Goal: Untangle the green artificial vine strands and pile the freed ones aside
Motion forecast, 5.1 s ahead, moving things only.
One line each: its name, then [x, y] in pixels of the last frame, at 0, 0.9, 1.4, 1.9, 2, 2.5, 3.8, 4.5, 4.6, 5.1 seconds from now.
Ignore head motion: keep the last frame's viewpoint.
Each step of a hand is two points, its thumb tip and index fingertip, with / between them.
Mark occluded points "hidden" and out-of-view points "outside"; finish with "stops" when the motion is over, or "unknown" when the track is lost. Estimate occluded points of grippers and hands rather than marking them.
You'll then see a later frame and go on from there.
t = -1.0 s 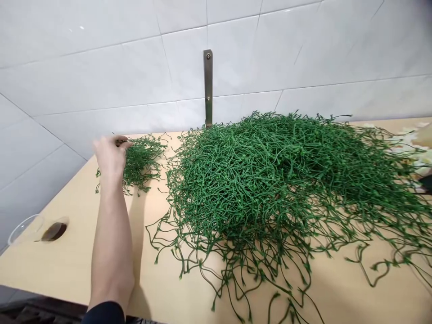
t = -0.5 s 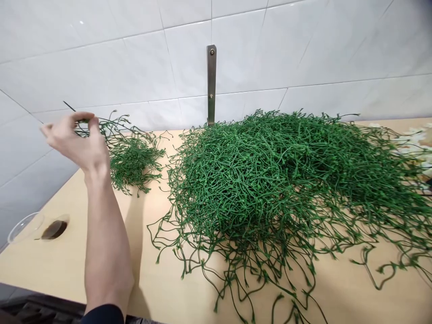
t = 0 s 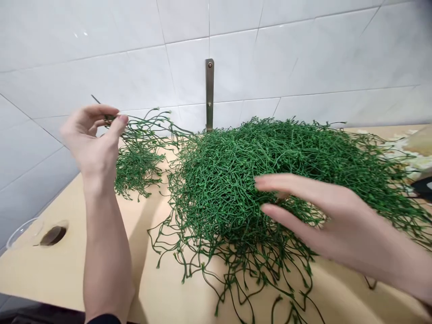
green artificial vine sprig: [138, 128] [296, 165] [244, 180] [199, 111] [207, 115] [257, 165] [265, 220] [263, 220] [265, 221] [267, 225]
left hand: [124, 118]/[114, 110] [225, 173]/[225, 155] [216, 170]/[232, 165] [171, 133]/[173, 99] [179, 140]/[181, 108] [225, 176]/[231, 163] [266, 209]/[262, 214] [263, 211]/[255, 216] [266, 210]/[258, 217] [274, 211]/[260, 223]
right hand: [269, 213]/[258, 194] [288, 169]/[283, 162] [264, 208]/[254, 177] [233, 201]/[226, 186] [233, 202]/[226, 185] [285, 219]/[267, 174] [314, 194]/[302, 204] [278, 217]/[270, 213] [279, 218]/[269, 213] [274, 228]/[266, 224]

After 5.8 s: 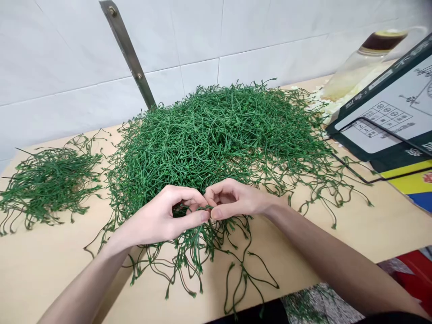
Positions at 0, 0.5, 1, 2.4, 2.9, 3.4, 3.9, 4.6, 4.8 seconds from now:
green artificial vine sprig: [199, 225] [201, 224] [200, 236] [201, 220] [204, 210] [204, 205] [204, 206] [200, 222] [198, 237]
left hand: [209, 213]/[205, 220] [205, 214]/[208, 217] [210, 222]/[200, 229] [207, 213]/[193, 214] [213, 210]/[208, 206] [207, 198]/[199, 202] [208, 194]/[199, 205] [208, 215]/[195, 225] [208, 234]/[182, 232]
right hand: [211, 220]/[219, 213] [211, 223]/[216, 211] [209, 227]/[213, 220] [238, 158]/[236, 179] [208, 205]/[215, 208] [213, 195]/[220, 200] [207, 210]/[208, 208] [207, 221]/[212, 216] [208, 241]/[231, 212]

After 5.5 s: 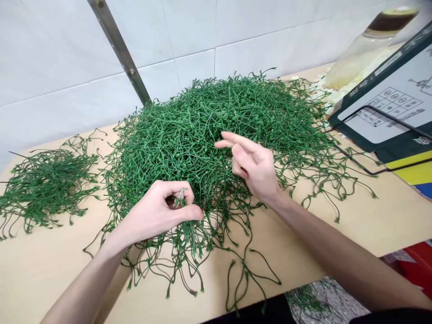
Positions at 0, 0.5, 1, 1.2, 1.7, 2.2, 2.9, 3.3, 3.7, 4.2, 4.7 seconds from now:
green artificial vine sprig: [189, 221] [199, 203] [200, 208] [199, 209] [202, 206] [199, 205] [201, 202] [199, 204] [198, 205] [202, 204] [200, 211]
left hand: [199, 211]/[182, 213] [200, 199]/[200, 194] [200, 199]/[193, 201] [202, 204]/[194, 202] [199, 200]/[198, 202] [199, 192]/[196, 199] [199, 192]/[197, 193] [201, 193]/[198, 198] [201, 189]/[195, 199] [205, 198]/[201, 197] [203, 205]/[198, 210]
right hand: [229, 148]/[223, 141] [204, 192]/[202, 186] [207, 212]/[203, 203] [208, 209]/[205, 204] [209, 207]/[208, 199] [209, 211]/[210, 204] [207, 199]/[209, 197] [208, 219]/[206, 198] [227, 243]/[203, 196] [209, 202]/[209, 193] [208, 215]/[205, 203]

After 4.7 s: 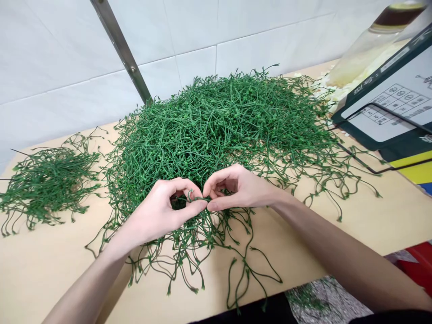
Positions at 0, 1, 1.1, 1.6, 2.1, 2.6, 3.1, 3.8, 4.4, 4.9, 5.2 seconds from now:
green artificial vine sprig: [201, 209] [200, 209] [200, 211] [199, 220] [201, 232] [191, 264] [201, 199] [201, 195] [204, 201] stops
left hand: [205, 203]/[200, 207] [206, 205]/[194, 217] [207, 205]/[194, 219] [207, 210]/[197, 218] [211, 228]/[209, 240] [211, 285]/[208, 323] [200, 194]/[211, 192] [196, 185]/[195, 187] [196, 187]/[197, 190] [198, 190]/[199, 193] [206, 197]/[206, 198]
right hand: [210, 213]/[207, 201] [211, 209]/[203, 193] [210, 222]/[192, 184] [205, 215]/[206, 219] [215, 225]/[214, 233] [272, 284]/[286, 291] [222, 163]/[220, 161] [208, 190]/[206, 183] [210, 201]/[210, 189] [212, 204]/[208, 187] [211, 206]/[212, 191]

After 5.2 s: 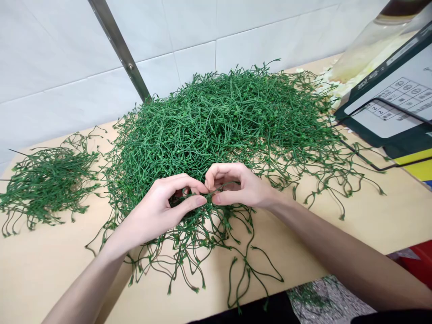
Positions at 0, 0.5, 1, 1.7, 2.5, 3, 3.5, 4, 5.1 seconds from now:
green artificial vine sprig: [205, 203] [204, 201] [201, 202] [203, 201] [203, 204] [202, 223] [202, 199] [203, 196] [204, 204]
left hand: [205, 197]/[206, 197] [203, 193]/[203, 199] [201, 189]/[200, 197] [203, 192]/[199, 196] [207, 198]/[205, 209] [216, 224]/[214, 235] [208, 193]/[209, 195] [205, 192]/[203, 190] [207, 201]/[207, 197]
right hand: [211, 205]/[212, 191] [207, 190]/[205, 187] [207, 207]/[204, 193] [204, 207]/[207, 197] [201, 194]/[221, 205] [227, 163]/[230, 183] [206, 198]/[216, 202] [212, 179]/[218, 195] [211, 216]/[213, 201]

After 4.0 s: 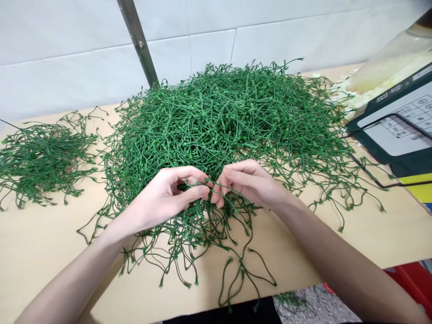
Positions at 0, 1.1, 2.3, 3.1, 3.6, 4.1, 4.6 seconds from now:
green artificial vine sprig: [208, 193] [207, 202] [192, 216] [205, 198] [204, 195] [204, 211] [192, 222]
left hand: [210, 189]/[207, 187] [211, 199]/[211, 194] [222, 218]/[177, 220] [214, 198]/[210, 183] [208, 199]/[197, 207] [211, 226]/[189, 224] [210, 218]/[189, 214]
right hand: [221, 176]/[224, 194] [214, 215]/[217, 199] [230, 215]/[247, 194] [210, 208]/[211, 196] [205, 196]/[207, 193] [209, 228]/[210, 213] [211, 235]/[253, 203]

